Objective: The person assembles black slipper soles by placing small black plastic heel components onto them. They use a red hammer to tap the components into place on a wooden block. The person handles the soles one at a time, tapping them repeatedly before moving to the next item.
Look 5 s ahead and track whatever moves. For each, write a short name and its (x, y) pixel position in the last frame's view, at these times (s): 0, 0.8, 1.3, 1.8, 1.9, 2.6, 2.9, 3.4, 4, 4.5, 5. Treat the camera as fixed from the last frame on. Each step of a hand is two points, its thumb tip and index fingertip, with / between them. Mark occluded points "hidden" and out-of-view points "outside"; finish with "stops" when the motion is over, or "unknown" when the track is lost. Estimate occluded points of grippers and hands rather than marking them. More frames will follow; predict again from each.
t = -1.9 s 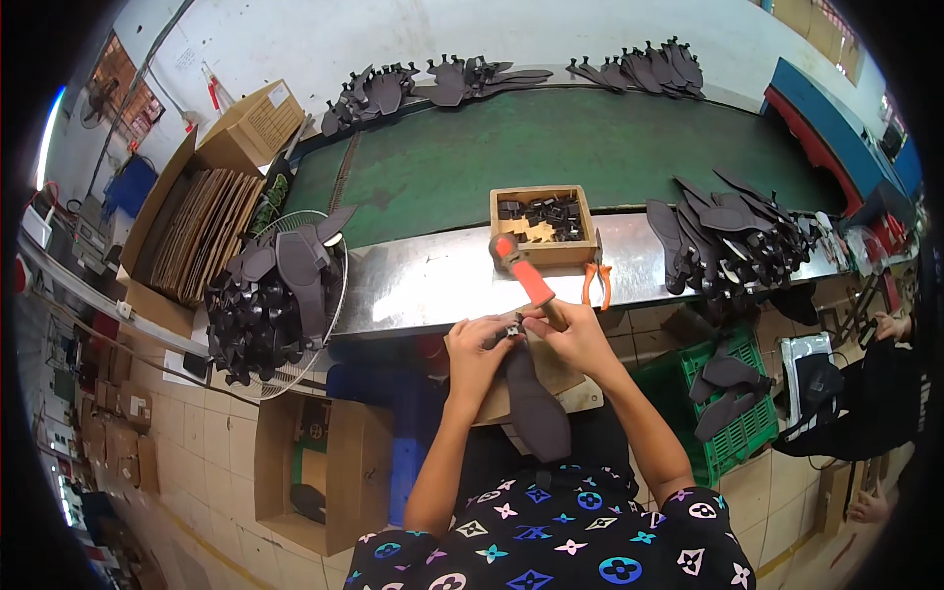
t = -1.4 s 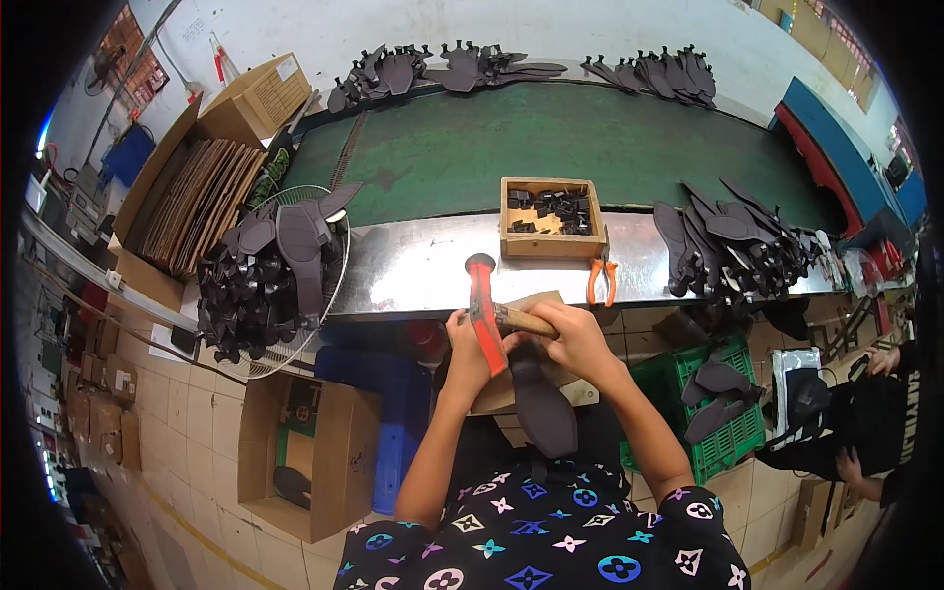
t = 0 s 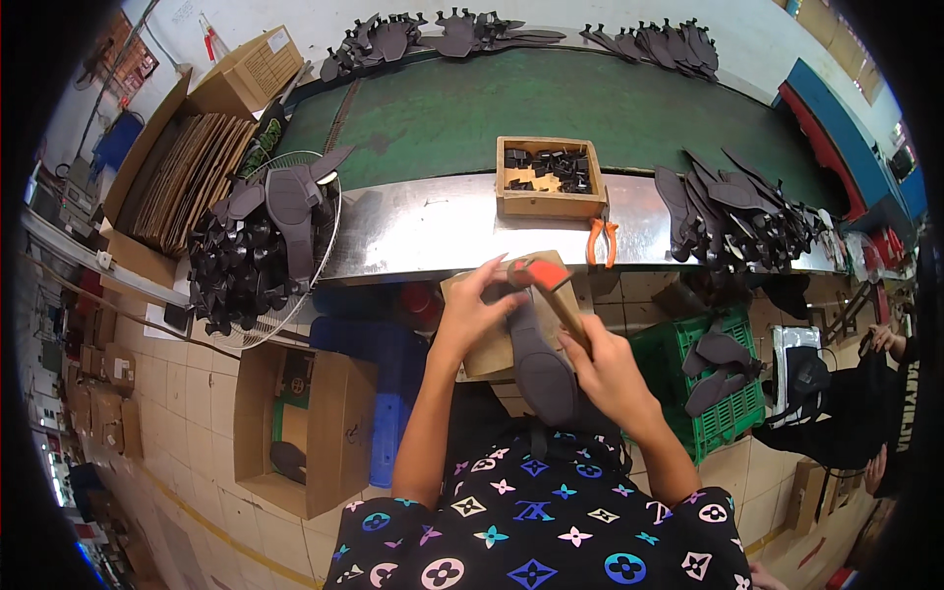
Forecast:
red-headed hammer with wooden handle: (555, 295) (569, 313) (512, 321) (525, 322) (525, 322) (525, 322) (525, 322) (602, 290) (569, 278) (632, 256) (515, 326)
black slipper sole: (538, 361) (534, 367) (550, 462) (558, 467) (558, 465) (534, 454) (546, 439) (535, 357) (549, 339) (548, 342) (564, 471)
small black plastic heel tip: hidden hidden (553, 398) (570, 410) (567, 402) (543, 384) (541, 363) (475, 288) (497, 281) (512, 277) (573, 405)
left hand: (519, 300)/(502, 255) (519, 316)/(512, 280) (554, 422)/(560, 420) (569, 432)/(585, 453) (567, 427)/(583, 452) (545, 397)/(563, 418) (547, 385)/(562, 392) (494, 297)/(491, 271) (520, 298)/(503, 259) (516, 311)/(514, 284) (569, 431)/(584, 437)
right hand: (569, 344)/(575, 325) (572, 350)/(580, 338) (548, 344)/(540, 313) (597, 396)/(541, 414) (595, 388)/(538, 408) (553, 384)/(518, 370) (550, 353)/(563, 308) (604, 333)/(610, 341) (588, 332)/(596, 320) (618, 311)/(624, 289) (561, 376)/(551, 346)

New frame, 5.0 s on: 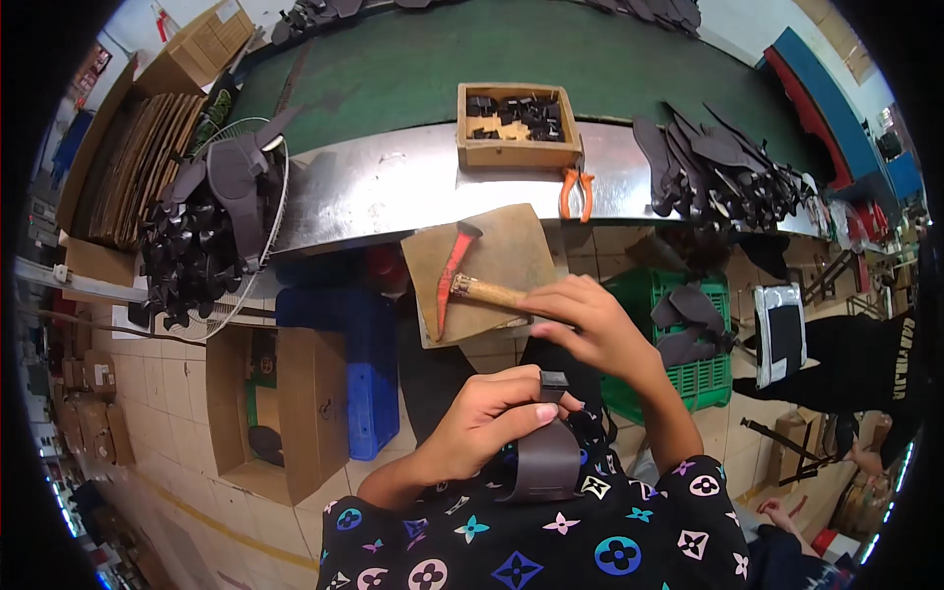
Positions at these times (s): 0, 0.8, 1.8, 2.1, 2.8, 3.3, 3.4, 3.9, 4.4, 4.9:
red-headed hammer with wooden handle: (484, 291) (561, 305) (561, 305) (561, 305) (578, 299) (632, 333) (629, 333) (642, 289) (681, 253) (593, 258)
black slipper sole: (547, 454) (616, 335) (697, 300) (697, 300) (697, 300) (697, 300) (697, 300) (697, 300) hidden hidden
black slipper sole: hidden hidden (749, 134) (718, 155) (479, 311) stops
small black plastic heel tip: hidden hidden hidden hidden hidden hidden hidden (516, 117) (583, 274) (530, 296)
left hand: (550, 412)/(567, 416) (540, 292)/(534, 240) (475, 281)/(476, 258) (499, 266)/(482, 208) (459, 277)/(436, 249) (490, 117)/(485, 107) (496, 117)/(493, 105) (512, 123)/(510, 115) (552, 285)/(567, 285) (521, 314)/(526, 297)
right hand: (538, 344)/(526, 311) (623, 373)/(620, 344) (767, 148)/(773, 154) (774, 99)/(779, 90) (577, 332)/(591, 337) (617, 336)/(613, 352) (619, 332)/(614, 348) (618, 290)/(612, 297) (604, 278)/(591, 249) (543, 301)/(537, 281)

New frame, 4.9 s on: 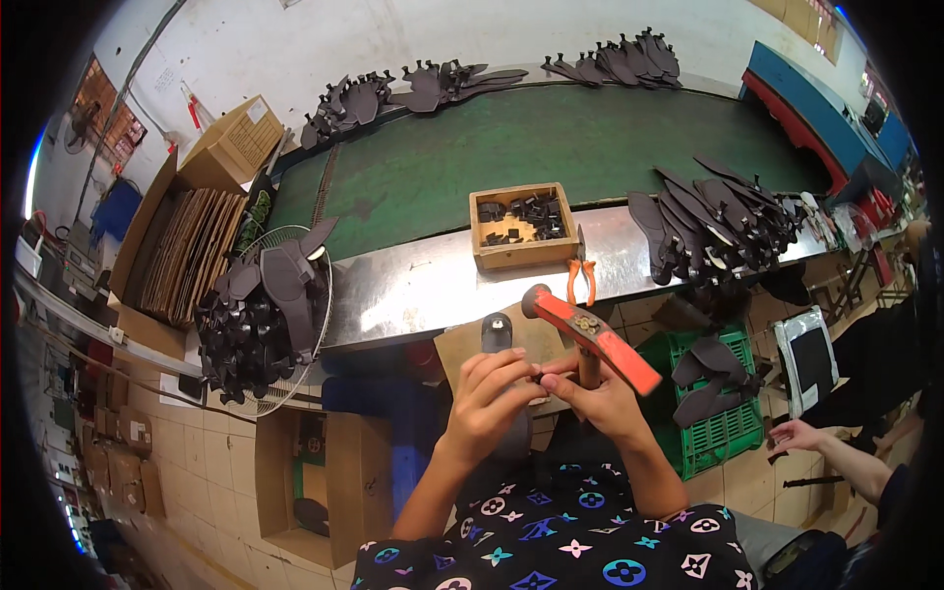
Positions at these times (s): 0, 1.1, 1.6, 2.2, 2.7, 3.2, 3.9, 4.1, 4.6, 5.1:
red-headed hammer with wooden handle: (588, 339) (496, 335) (521, 339) (584, 369) (569, 339) (517, 372) (529, 369) stops
black slipper sole: (504, 391) (526, 408) (524, 403) (524, 403) (528, 413) (548, 499) (576, 510) (582, 457) (261, 302) hidden
small black plastic heel tip: (537, 378) hidden (498, 334) (499, 338) (507, 348) (549, 436) (589, 445) (555, 388) hidden hidden
left hand: (532, 394)/(532, 379) (496, 345)/(494, 326) (500, 346)/(499, 329) (515, 362)/(465, 300) (515, 373)/(504, 340) (549, 455)/(560, 464) (595, 462)/(601, 487) (550, 401)/(556, 407) (241, 262)/(224, 271) (270, 246)/(253, 235)
right hand: (546, 381)/(543, 365) (509, 347)/(504, 328) (533, 370)/(536, 349) (552, 389)/(550, 370) (558, 364)/(550, 336) (538, 389)/(522, 366) (616, 428)/(567, 454) (615, 392)/(574, 382) (636, 330)/(621, 331) (738, 223)/(745, 217)

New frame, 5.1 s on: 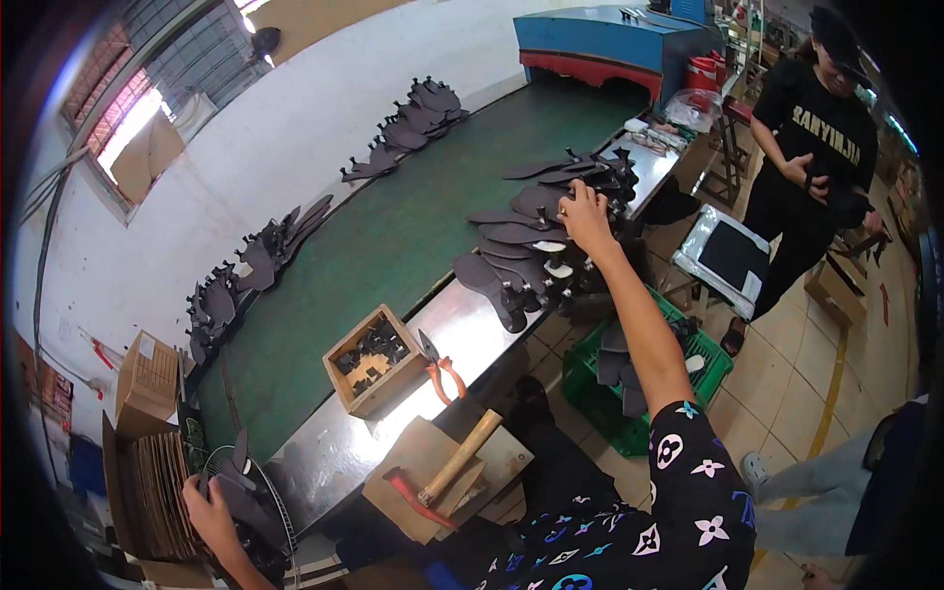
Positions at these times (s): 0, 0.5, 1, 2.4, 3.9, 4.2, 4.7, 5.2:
red-headed hammer with wooden handle: (445, 476) (445, 476) (518, 444) (475, 417) (391, 471) (398, 442) (513, 455) (425, 457)
black slipper sole: (543, 202) (497, 350) (441, 509) (392, 537) (465, 507) (458, 505) (462, 496) (462, 498)
small black plastic heel tip: hidden hidden hidden (426, 499) hidden (402, 463) (404, 458) hidden
left hand: (208, 482)/(193, 478) (381, 467)/(345, 432) (419, 482)/(365, 480) (412, 514)/(430, 510) (408, 472)/(396, 462) (407, 470)/(397, 457) (422, 470)/(369, 455) (420, 471)/(397, 450)
right hand: (563, 214)/(566, 204) (380, 456)/(332, 450) (525, 469)/(540, 453) (442, 497)/(428, 474) (412, 471)/(394, 463) (424, 476)/(414, 458) (463, 508)/(450, 484) (454, 482)/(449, 472)

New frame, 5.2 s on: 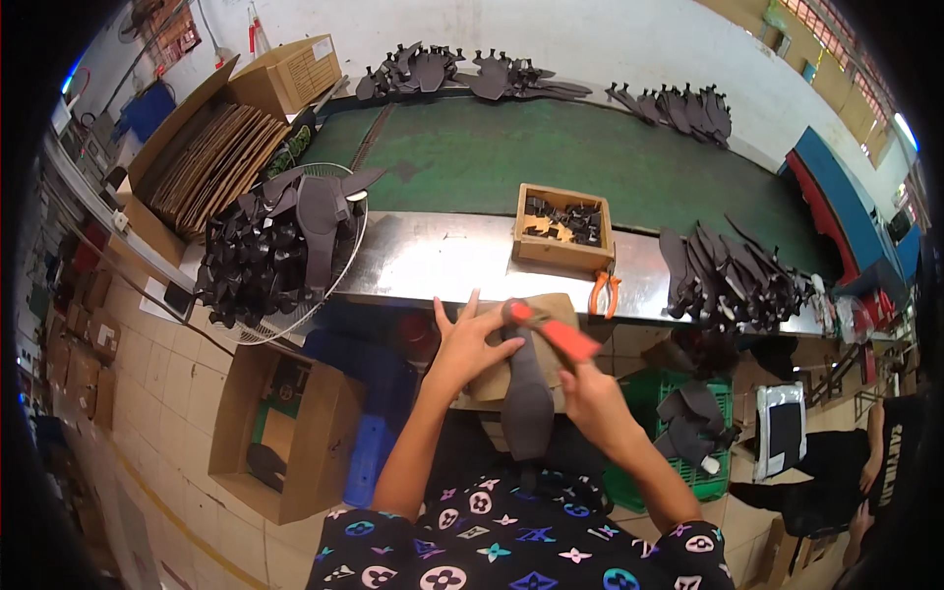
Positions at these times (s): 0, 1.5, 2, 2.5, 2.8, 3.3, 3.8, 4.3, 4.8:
red-headed hammer with wooden handle: (555, 336) (516, 361) stops
black slipper sole: (525, 395) (556, 456) hidden hidden hidden hidden hidden hidden hidden
brown square work pad: (524, 348) (524, 348) (524, 348) (524, 348) (524, 348) (513, 385) (517, 382) (523, 368) (540, 374)
pale flat-topped work stand: (558, 395) (558, 395) (558, 395) (558, 395) (558, 395) (559, 396) (559, 383) (570, 396) (590, 415)
left hand: (521, 343)/(515, 310) (530, 392)/(541, 393) (243, 190)/(225, 180) (355, 223)/(339, 213) (429, 357)/(424, 355) (458, 400)/(451, 385) (491, 443)/(463, 401) (495, 430)/(479, 393) (417, 331)/(400, 287)
right hand: (568, 376)/(572, 365) (589, 385)/(557, 380) (633, 362)/(618, 357) (602, 358)/(588, 362) (551, 355)/(559, 358) (568, 386)/(571, 376) (566, 387)/(568, 375) (589, 382)/(583, 377) (718, 237)/(723, 242)

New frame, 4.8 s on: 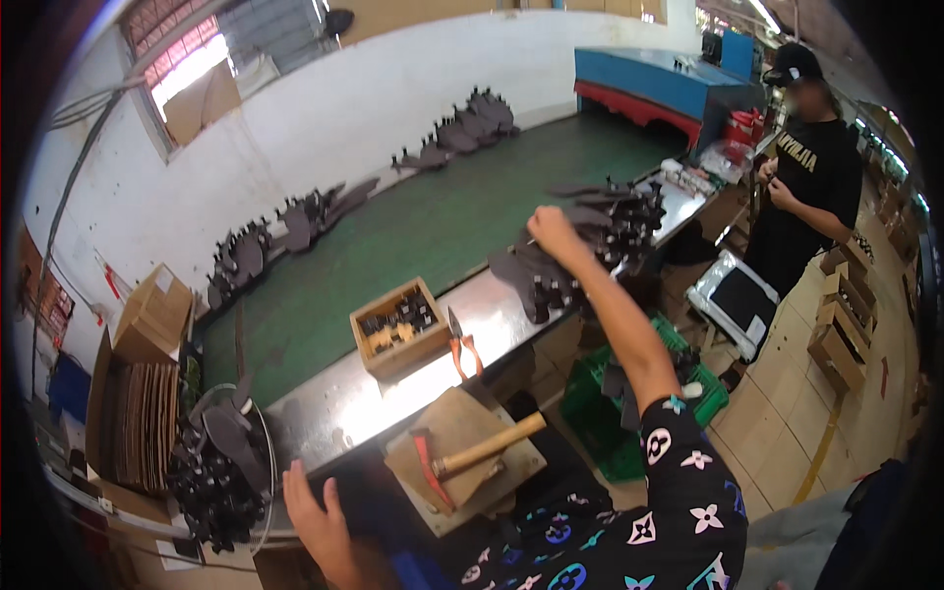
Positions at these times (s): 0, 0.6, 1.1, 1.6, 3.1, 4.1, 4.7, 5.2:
red-headed hammer with wooden handle: (462, 459) (460, 465) (606, 438) (571, 423) (401, 434) (567, 391) (468, 441) (433, 470)
black slipper sole: (534, 257) (351, 497) (461, 486) (457, 486) (488, 483) (480, 479) (487, 483) (534, 553)
small black plastic heel tip: hidden hidden hidden hidden hidden (420, 441) (426, 448) (484, 502)
left hand: (332, 489)/(299, 467) (330, 478)/(313, 458) (410, 413)/(382, 396) (376, 326)/(372, 325) (429, 446)/(415, 437) (436, 452)/(386, 420) (428, 456)/(416, 439) (488, 521)/(507, 518)
right hand: (523, 227)/(531, 225) (494, 474)/(485, 431) (564, 437)/(579, 450) (551, 438)/(553, 438) (430, 439)/(421, 430) (501, 464)/(501, 458) (482, 458)/(481, 450) (478, 477)/(464, 460)

